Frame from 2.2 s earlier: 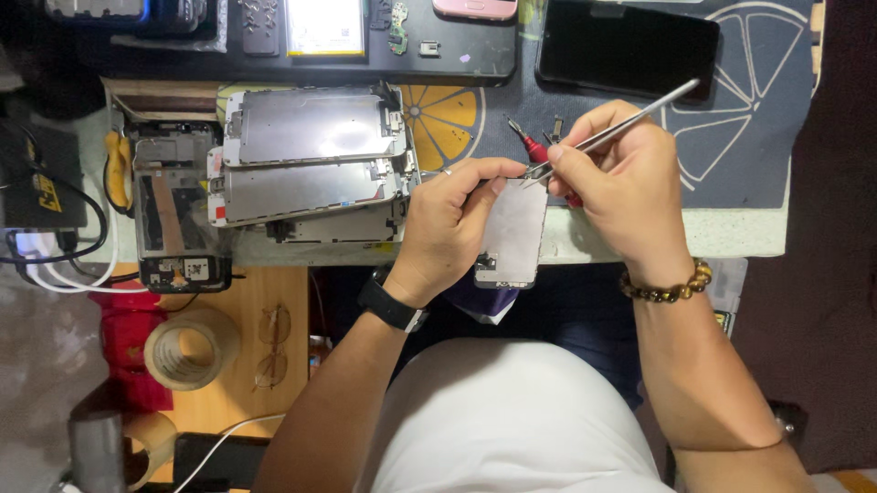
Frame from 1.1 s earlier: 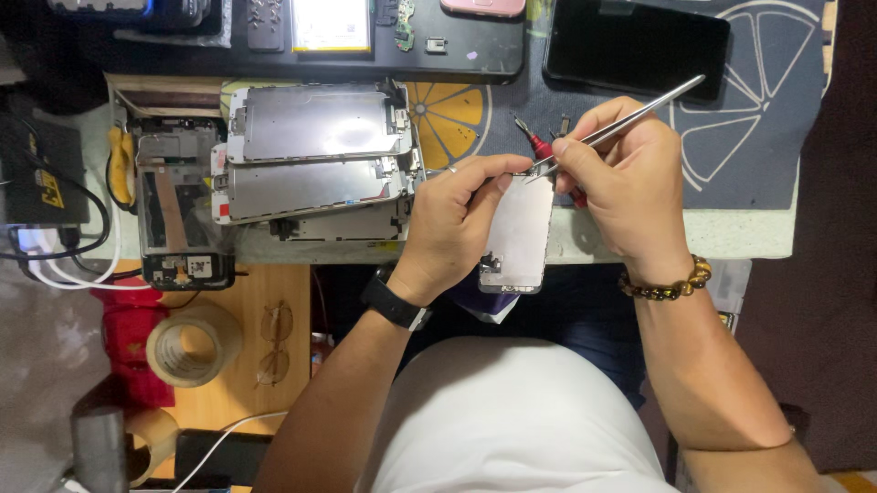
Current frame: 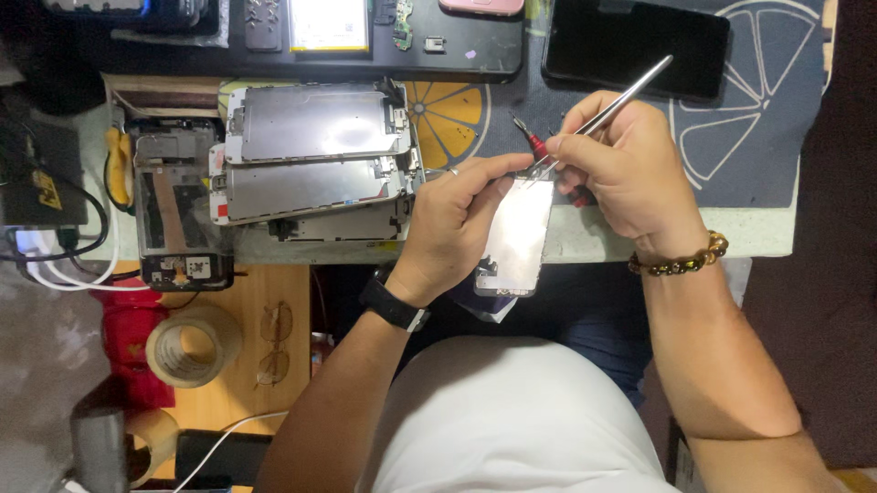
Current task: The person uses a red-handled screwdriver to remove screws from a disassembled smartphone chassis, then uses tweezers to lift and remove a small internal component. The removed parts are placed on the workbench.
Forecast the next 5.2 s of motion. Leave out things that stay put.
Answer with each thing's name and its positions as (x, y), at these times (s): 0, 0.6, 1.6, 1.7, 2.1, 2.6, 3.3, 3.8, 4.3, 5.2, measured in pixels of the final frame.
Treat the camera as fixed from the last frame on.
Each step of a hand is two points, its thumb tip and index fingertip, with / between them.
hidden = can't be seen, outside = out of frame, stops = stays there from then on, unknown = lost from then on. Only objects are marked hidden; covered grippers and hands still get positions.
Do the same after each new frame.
metal tweezers: (603, 116) (602, 118) (607, 115) (605, 116) (597, 114) (591, 112) (616, 114) (597, 109) (593, 116) (624, 111)
left hand: (509, 183)/(525, 158) (510, 181)/(526, 159) (512, 185)/(532, 163) (512, 186)/(533, 163) (513, 184)/(532, 165) (514, 184)/(532, 166) (517, 187)/(534, 175) (518, 187)/(533, 173) (520, 188)/(536, 169) (515, 184)/(527, 161)
right hand: (555, 138)/(565, 134) (560, 137)/(567, 133) (563, 140)/(571, 137) (564, 139)/(570, 137) (559, 135)/(568, 137) (557, 130)/(565, 134) (565, 144)/(574, 141) (564, 135)/(567, 137) (565, 136)/(570, 136) (589, 119)/(600, 119)

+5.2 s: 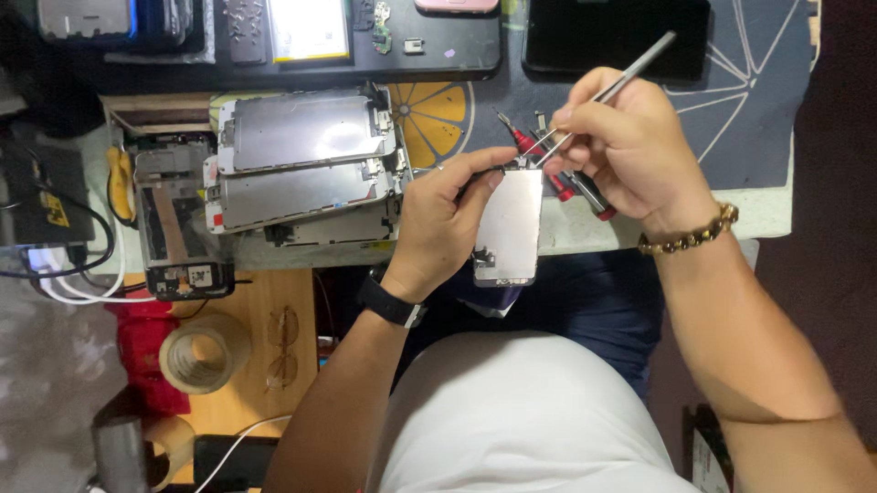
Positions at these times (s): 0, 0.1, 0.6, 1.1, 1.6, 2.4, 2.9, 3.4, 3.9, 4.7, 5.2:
phone display assembly with silver backplate: (508, 225) (507, 223) (506, 211) (505, 207) (505, 208) (507, 210) (507, 212) (508, 211) (505, 212) stops
metal tweezers: (599, 99) (610, 101) (662, 173) (603, 206) (554, 233) hidden hidden (544, 158) (557, 172) (616, 134) (551, 172)
left hand: (496, 179)/(507, 156) (495, 175)/(505, 151) (489, 165)/(496, 139) (487, 164)/(491, 137) (486, 164)/(489, 139) (492, 176)/(487, 133) (493, 177)/(492, 137) stops
right hand: (565, 110)/(576, 108) (572, 106)/(583, 106) (648, 144)/(620, 164) (545, 223)/(552, 215) (536, 217)/(543, 209) (518, 163)/(519, 143) (527, 158)/(525, 151) (513, 164)/(518, 148) (525, 161)/(524, 150) (598, 137)/(589, 125) (518, 175)/(520, 150)

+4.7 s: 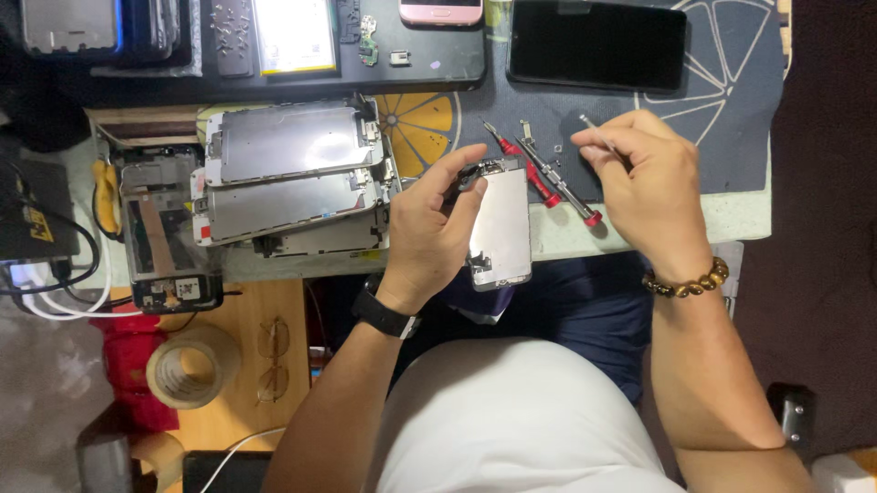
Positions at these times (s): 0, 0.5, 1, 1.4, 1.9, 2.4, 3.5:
metal tweezers: (607, 142) (543, 182) (538, 170) (539, 184) (538, 169) (550, 154) (540, 170)
right hand: (590, 146)/(581, 134) (511, 184)/(512, 160) (511, 169)/(515, 161) (509, 173)/(514, 164) (501, 174)/(515, 167) (503, 171)/(518, 166) (504, 171)/(501, 157)

